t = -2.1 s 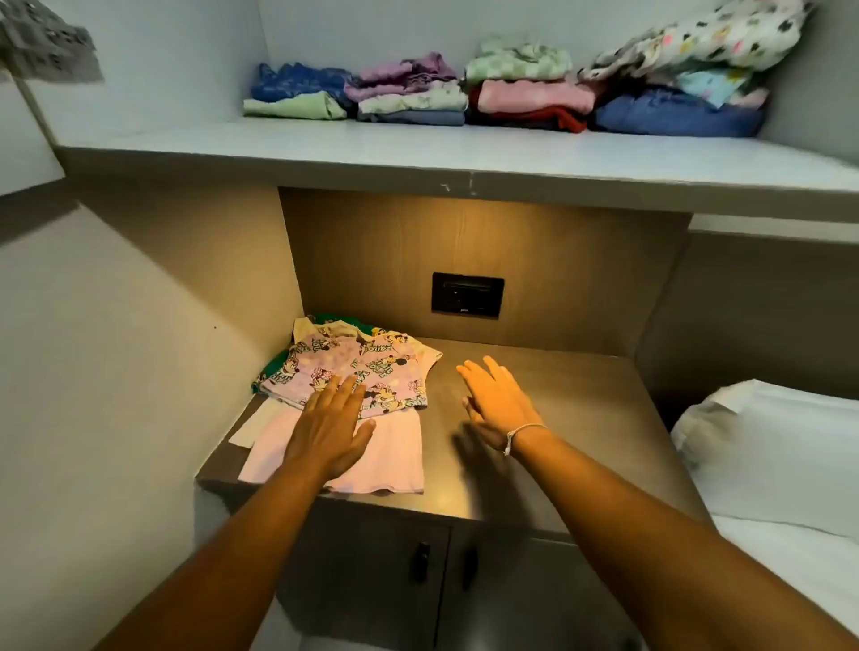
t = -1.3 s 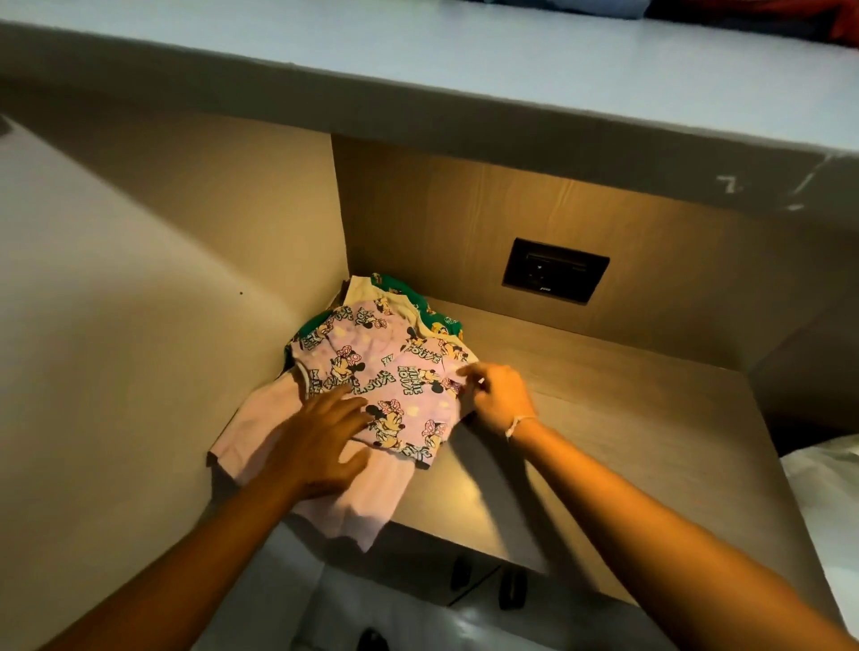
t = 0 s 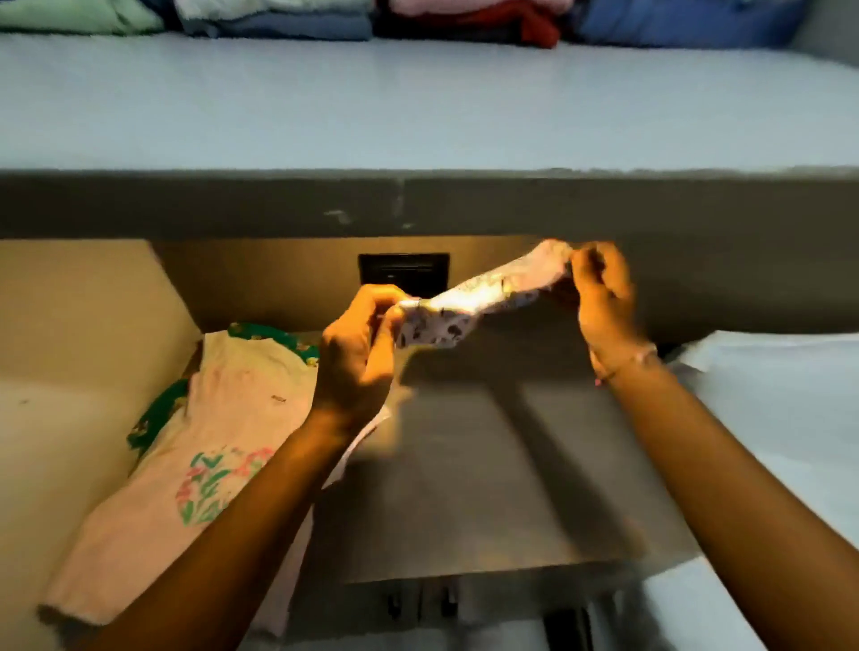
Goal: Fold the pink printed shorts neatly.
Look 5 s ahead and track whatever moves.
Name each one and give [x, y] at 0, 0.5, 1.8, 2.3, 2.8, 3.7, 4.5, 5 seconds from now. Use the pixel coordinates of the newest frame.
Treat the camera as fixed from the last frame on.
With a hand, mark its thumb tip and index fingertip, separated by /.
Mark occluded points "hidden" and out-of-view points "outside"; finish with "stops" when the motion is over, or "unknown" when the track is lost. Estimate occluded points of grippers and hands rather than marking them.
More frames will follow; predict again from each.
pink Minnie Mouse print shorts: [472, 301] [537, 460] [553, 467] [529, 493] [531, 497] [512, 502] [648, 479] [645, 477]
left hand: [394, 310]/[404, 304] [461, 526]/[463, 504] [540, 478]/[516, 432] [476, 485]/[492, 437] [485, 555]/[484, 528] [450, 474]/[428, 488] [604, 459]/[584, 455] [614, 518]/[589, 439]
right hand: [580, 258]/[574, 263] [582, 560]/[590, 515] [580, 486]/[580, 446] [536, 585]/[535, 519] [547, 565]/[537, 541] [513, 501]/[518, 453] [634, 486]/[665, 466] [636, 486]/[632, 436]

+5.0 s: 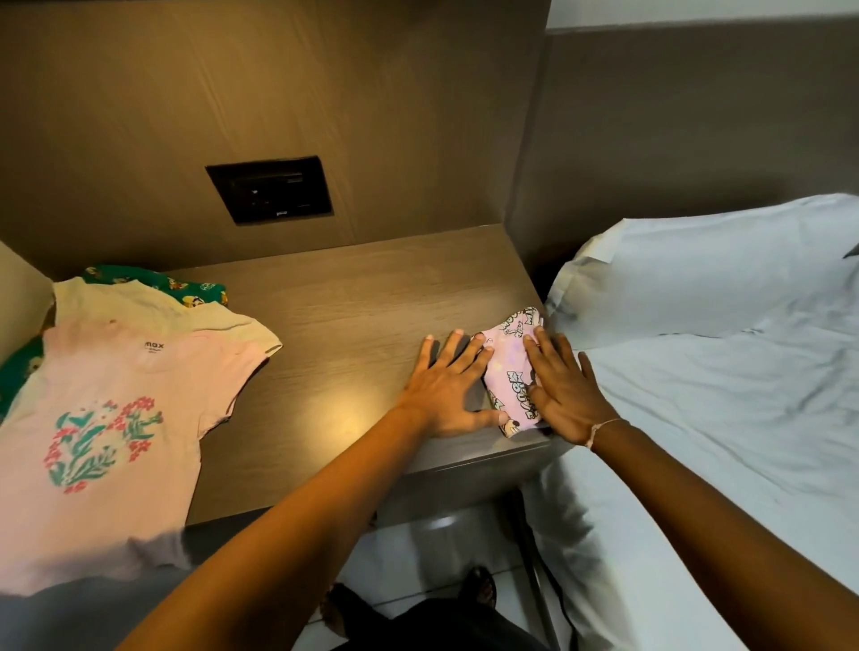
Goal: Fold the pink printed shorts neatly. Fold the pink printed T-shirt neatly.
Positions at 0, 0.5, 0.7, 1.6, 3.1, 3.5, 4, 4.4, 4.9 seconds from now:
pink floral print T-shirt: [105, 443] [105, 443] [105, 440] [62, 422] [350, 386] [347, 388] [347, 423] [361, 405] [360, 409]
left hand: [506, 414]/[488, 343] [212, 463]/[210, 439] [175, 535]/[140, 540] outside [288, 391]/[280, 349] [246, 518]/[248, 490] [217, 431]/[223, 435] [254, 358]/[250, 348] [278, 380]/[277, 365]
right hand: [529, 382]/[530, 335] [320, 367]/[316, 343] [247, 382]/[228, 365] [149, 316]/[155, 318] [385, 366]/[401, 320] [460, 479]/[433, 451] [445, 418]/[440, 415] [434, 341]/[429, 324] [416, 369]/[411, 356]

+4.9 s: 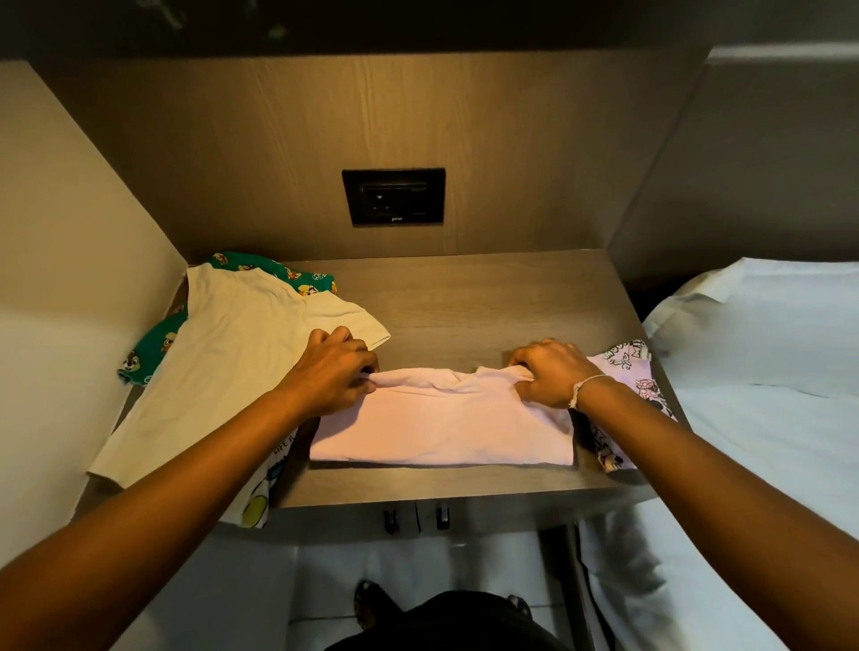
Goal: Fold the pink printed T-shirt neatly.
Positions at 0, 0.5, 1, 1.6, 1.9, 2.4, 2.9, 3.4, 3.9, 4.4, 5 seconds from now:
pink floral print T-shirt: [447, 419] [437, 432] [451, 424] [478, 396] [475, 399] [481, 445] [461, 420] [462, 409] [603, 404] [686, 404] [666, 405]
left hand: [380, 380]/[377, 365] [361, 419]/[364, 405] [417, 437]/[404, 392] [450, 364]/[466, 329] [444, 504]/[456, 445] [446, 472]/[459, 472] [424, 360]/[413, 388] [442, 387]/[435, 392] [563, 391]/[540, 348] [645, 415]/[631, 347] [606, 405]/[592, 345]
right hand: [514, 388]/[508, 374] [528, 413]/[520, 404] [542, 450]/[518, 423] [503, 497]/[487, 440] [504, 516]/[483, 459] [506, 478]/[505, 449] [479, 352]/[490, 354] [475, 405]/[481, 402] [599, 399]/[622, 356] [662, 385]/[686, 346] [650, 392]/[647, 339]

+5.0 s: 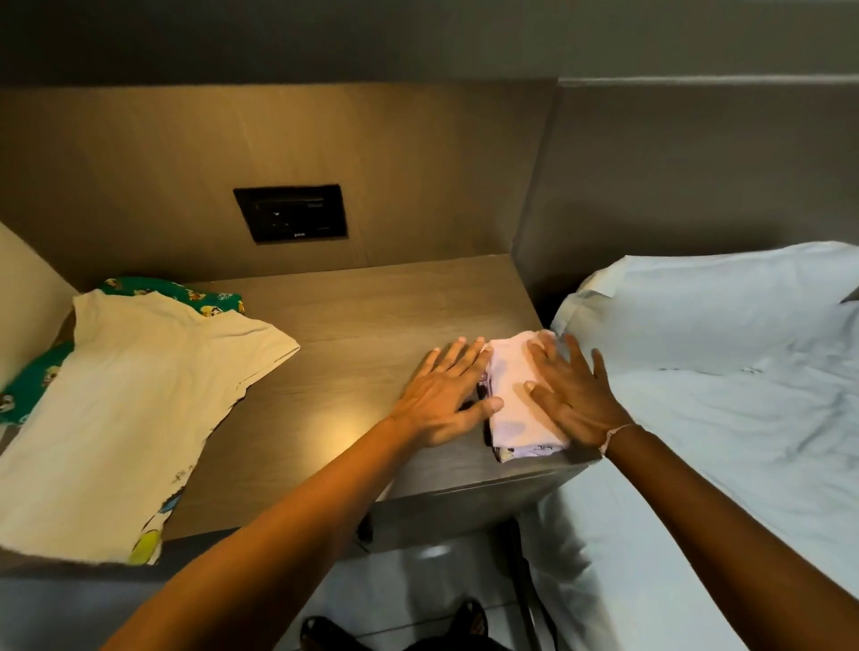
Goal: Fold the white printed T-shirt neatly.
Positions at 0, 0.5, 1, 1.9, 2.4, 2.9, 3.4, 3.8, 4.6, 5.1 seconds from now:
pink floral print T-shirt: [523, 391] [472, 385] stops
cream-white printed T-shirt: [132, 413] [125, 416] [98, 366] [325, 362] [352, 419] [341, 416] [332, 348] [334, 391] [344, 421] [347, 423]
left hand: [498, 398]/[488, 343] [173, 570]/[146, 527] outside [182, 442]/[209, 420] [306, 397]/[296, 360] [253, 426]/[255, 410] [211, 315]/[212, 312] [227, 432]/[229, 422] [291, 417]/[278, 381] [260, 404]/[262, 385]
right hand: [533, 382]/[536, 333] [262, 378]/[250, 361] [208, 306]/[211, 308] [440, 413]/[437, 409] [381, 382]/[391, 348] [409, 398]/[410, 378] [409, 304]/[412, 308] [418, 420]/[421, 413] [393, 403]/[416, 359] [410, 384]/[402, 357]

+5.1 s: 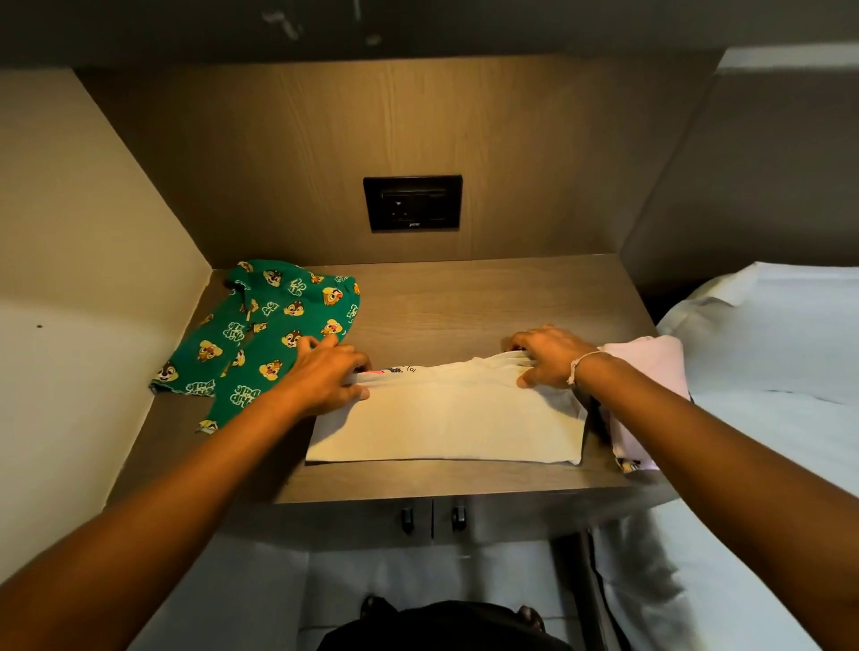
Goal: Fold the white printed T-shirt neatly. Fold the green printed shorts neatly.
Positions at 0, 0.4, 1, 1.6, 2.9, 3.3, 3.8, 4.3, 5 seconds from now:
cream-white printed T-shirt: [450, 413] [445, 409] [476, 391] [466, 385] [446, 404] [438, 398] [505, 387] [726, 393] [727, 398]
left hand: [373, 386]/[372, 368] [349, 400]/[358, 386] [409, 384]/[401, 349] [424, 378]/[433, 335] [409, 354]/[406, 366] [423, 385]/[411, 394] [464, 384]/[445, 334] [644, 387]/[621, 329] [641, 430]/[619, 348]
right hand: [517, 381]/[508, 352] [529, 393]/[523, 380] [553, 468]/[537, 431] [502, 482]/[479, 436] [449, 347]/[458, 341] [447, 389]/[462, 386] [494, 387]/[514, 346] [670, 378]/[707, 338] [676, 391]/[677, 342]

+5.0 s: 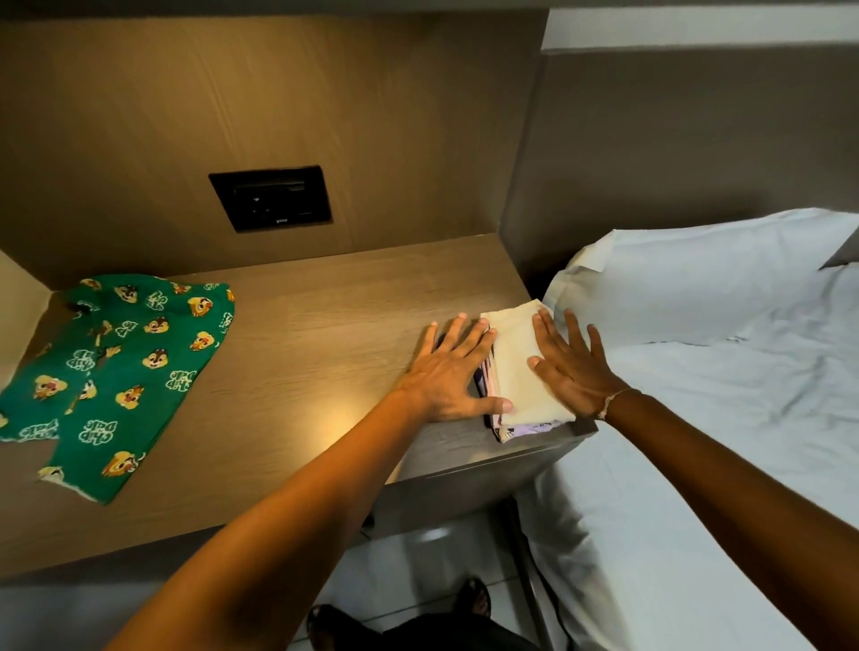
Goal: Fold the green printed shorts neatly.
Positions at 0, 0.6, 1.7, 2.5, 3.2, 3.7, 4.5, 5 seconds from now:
cream-white printed T-shirt: [523, 365] [420, 359] stops
green cartoon print shorts: [114, 369] [115, 369] [149, 240] [327, 394] [315, 388] [299, 395] [328, 371] [308, 393]
left hand: [512, 400]/[492, 324] [111, 494]/[107, 481] outside [267, 338]/[259, 308] [161, 516]/[176, 499] [183, 385]/[184, 364] [321, 367]/[284, 340] [291, 397]/[288, 357]
right hand: [536, 359]/[541, 312] [239, 345]/[210, 316] [271, 218]/[264, 214] [371, 374]/[389, 332] [384, 453]/[389, 444] [394, 400]/[390, 400] [385, 387]/[387, 357] [343, 477]/[339, 430]

